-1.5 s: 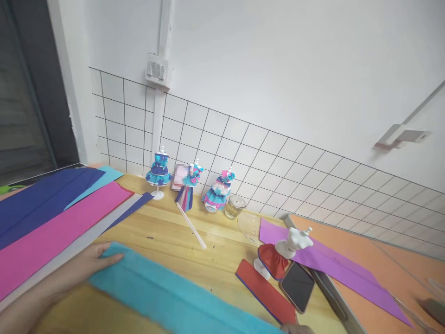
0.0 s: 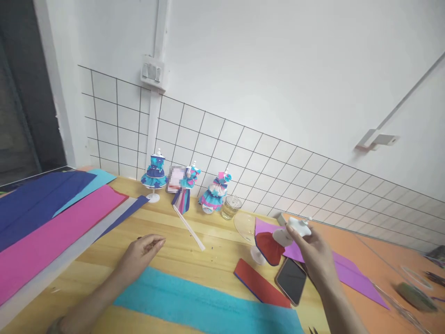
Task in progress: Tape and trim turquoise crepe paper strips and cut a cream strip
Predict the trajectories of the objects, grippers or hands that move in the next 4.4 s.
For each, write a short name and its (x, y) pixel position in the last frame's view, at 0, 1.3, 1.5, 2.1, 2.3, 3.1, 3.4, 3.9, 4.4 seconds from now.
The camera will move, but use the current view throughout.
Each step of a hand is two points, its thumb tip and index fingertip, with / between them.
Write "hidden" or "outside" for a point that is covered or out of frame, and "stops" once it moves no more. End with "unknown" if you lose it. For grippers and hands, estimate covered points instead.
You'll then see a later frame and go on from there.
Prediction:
turquoise crepe paper strip: (205, 308) (205, 308) (205, 308) (205, 308) (205, 308) (205, 308) (167, 311) (165, 307) (159, 307)
white mini mannequin with red skirt: (277, 242) (182, 222) stops
red paper strip with blue edge: (261, 285) (261, 285) (261, 285) (256, 290) (256, 297) (259, 302) (255, 292) (251, 274) (251, 274)
left hand: (166, 241)/(167, 242) (139, 240)/(141, 233) (144, 255)/(145, 242) (140, 258)/(148, 243) (135, 254)/(142, 242) (166, 270)/(165, 275) (182, 330)/(189, 316) outside/(194, 320) outside/(192, 315)
right hand: (288, 226)/(289, 223) (188, 204)/(204, 189) (222, 231)/(230, 218) (263, 308)/(256, 300) (266, 317)/(261, 318) (265, 296)/(260, 292) (257, 283)/(262, 289) (245, 301)/(244, 301) (235, 306)/(231, 295)

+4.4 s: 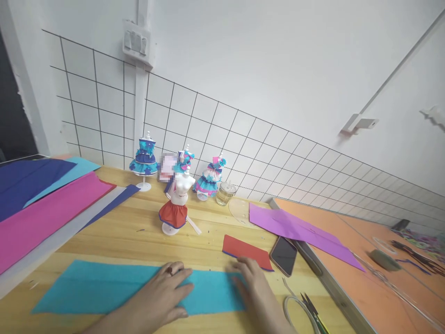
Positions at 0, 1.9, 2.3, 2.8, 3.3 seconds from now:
turquoise crepe paper strip: (156, 290) (171, 292) stops
left hand: (183, 320)/(191, 294) (108, 316)/(130, 273) (109, 313)/(129, 272) (111, 307)/(129, 272) (112, 311)/(132, 275)
right hand: (234, 282)/(229, 272) (234, 312)/(235, 284) outside/(180, 291) (243, 310)/(251, 283) (244, 310)/(249, 284)

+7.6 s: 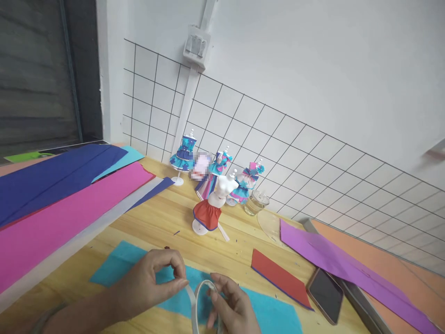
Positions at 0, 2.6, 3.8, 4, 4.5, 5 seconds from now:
roll of white double-sided tape: (207, 308) (239, 306) (243, 308) (243, 308) (241, 312) (230, 323)
left hand: (185, 278)/(179, 283) (198, 282)/(185, 284) (193, 275)/(183, 280) (192, 274)/(182, 278) (189, 276)/(179, 280) (166, 290)/(156, 296)

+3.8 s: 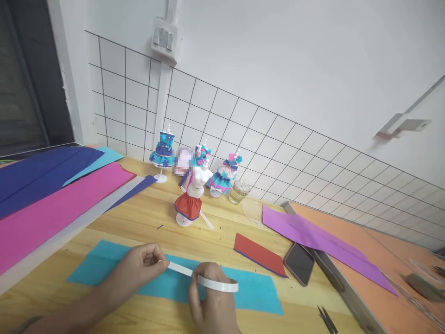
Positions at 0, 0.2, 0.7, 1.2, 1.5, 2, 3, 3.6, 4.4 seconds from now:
roll of white double-sided tape: (218, 282) (217, 282) (216, 285) (205, 296) (188, 318) (157, 322) (159, 292) stops
left hand: (171, 261)/(161, 267) (170, 260)/(160, 265) (167, 262)/(158, 268) (144, 278)/(134, 285) (106, 303)/(90, 317) (65, 300)/(43, 315) (55, 279)/(51, 279) stops
right hand: (200, 278)/(194, 279) (199, 279)/(193, 279) (197, 282)/(192, 282) (182, 299)/(180, 297) (164, 309)/(157, 313) (134, 303)/(138, 274) (133, 284)/(135, 298) stops

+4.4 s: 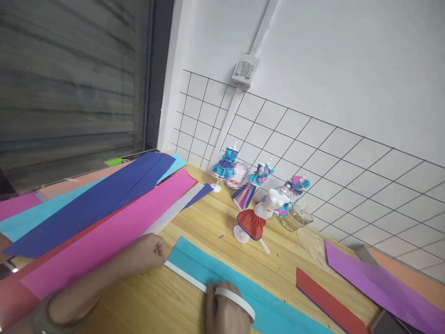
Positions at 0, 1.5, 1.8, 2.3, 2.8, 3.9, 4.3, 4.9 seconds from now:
roll of white double-sided tape: (236, 302) (234, 303) (234, 303) (233, 307) (232, 308) (257, 312) (259, 312) (264, 318)
left hand: (160, 260)/(158, 258) (161, 261)/(159, 259) (160, 261)/(158, 259) (161, 260)/(159, 259) (170, 267)/(181, 264) (207, 283)/(212, 284) (211, 288)/(213, 281) (208, 284)/(213, 290)
right hand: (214, 284)/(212, 297) (213, 285)/(211, 299) (213, 285)/(211, 299) (214, 285)/(210, 298) (217, 285)/(210, 296) (231, 298)/(234, 286) (235, 300)/(232, 295) (239, 303)/(237, 311)

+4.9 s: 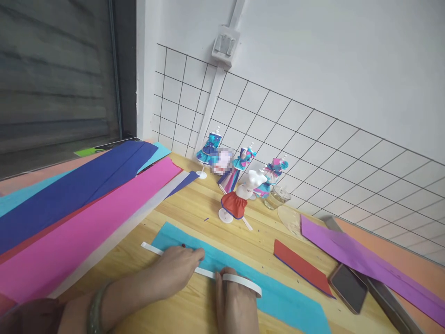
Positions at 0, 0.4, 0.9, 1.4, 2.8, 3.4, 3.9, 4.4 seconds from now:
left hand: (191, 262)/(197, 266) (198, 263)/(200, 266) (198, 261)/(198, 265) (198, 265)/(199, 264) (199, 262)/(199, 264) (200, 261)/(201, 262) (200, 263)/(201, 261) (213, 267)/(219, 270)
right hand: (220, 273)/(219, 281) (222, 271)/(221, 280) (224, 272)/(219, 281) (223, 274)/(220, 285) (225, 274)/(223, 287) (226, 274)/(224, 289) (226, 276)/(224, 285) (229, 279)/(222, 279)

